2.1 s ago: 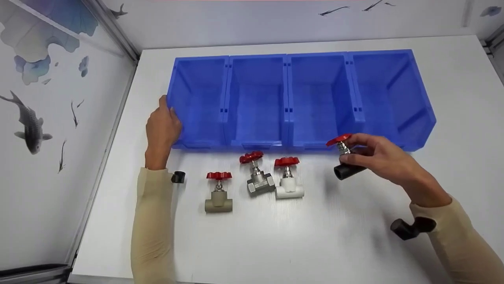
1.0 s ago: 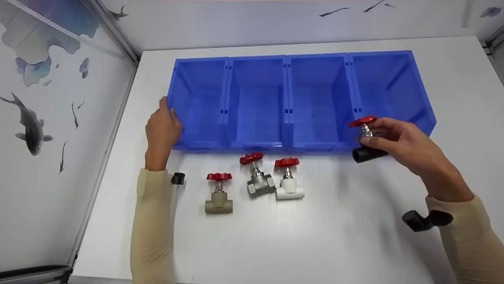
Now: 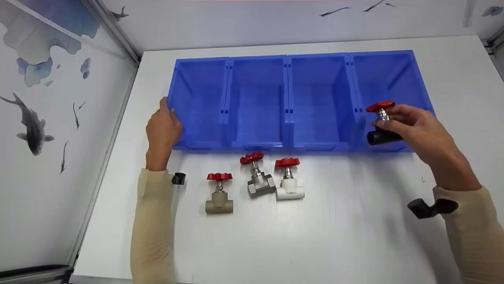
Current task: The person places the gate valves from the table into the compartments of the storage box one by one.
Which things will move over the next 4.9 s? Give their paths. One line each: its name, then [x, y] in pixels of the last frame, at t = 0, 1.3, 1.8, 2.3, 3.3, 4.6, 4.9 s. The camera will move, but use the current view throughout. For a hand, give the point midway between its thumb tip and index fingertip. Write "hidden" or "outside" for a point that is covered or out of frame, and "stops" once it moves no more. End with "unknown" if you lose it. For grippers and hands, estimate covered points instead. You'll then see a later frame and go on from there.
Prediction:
black gate valve with red handwheel: [384, 124] [381, 112] [377, 113] [375, 114] stops
right hand: [380, 123] [376, 109] [374, 110] [372, 110] stops

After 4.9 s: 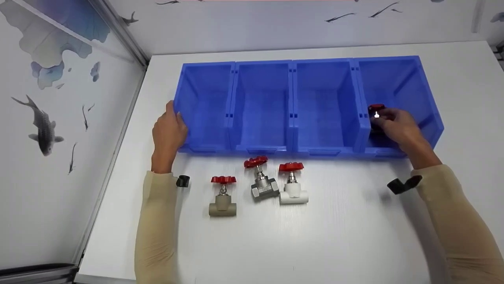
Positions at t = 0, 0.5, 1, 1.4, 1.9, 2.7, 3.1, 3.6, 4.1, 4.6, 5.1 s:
right hand: [375, 116] [375, 116] [376, 115] [378, 115] [379, 115] [382, 113] [378, 115] [370, 124] [353, 137] [341, 148] [328, 163]

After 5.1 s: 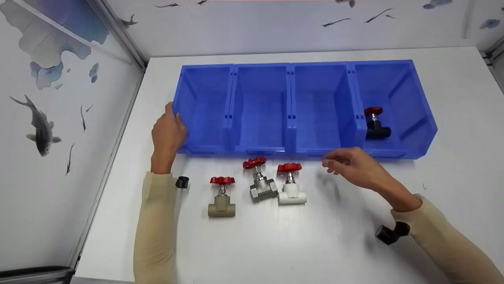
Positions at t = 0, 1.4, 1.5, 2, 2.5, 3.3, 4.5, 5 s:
right hand: [325, 164] [302, 180] [302, 180] [300, 181] [298, 182] [292, 188] [290, 185] [290, 182]

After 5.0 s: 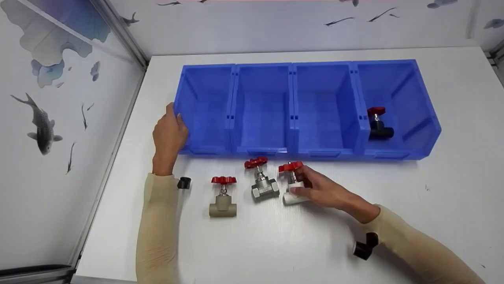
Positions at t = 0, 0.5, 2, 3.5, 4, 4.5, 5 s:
white gate valve with red handwheel: [295, 185] [300, 178] [325, 142] [325, 129] [324, 128] [322, 125] [322, 123]
right hand: [291, 182] [299, 178] [323, 142] [323, 127] [321, 126] [320, 123] [320, 122]

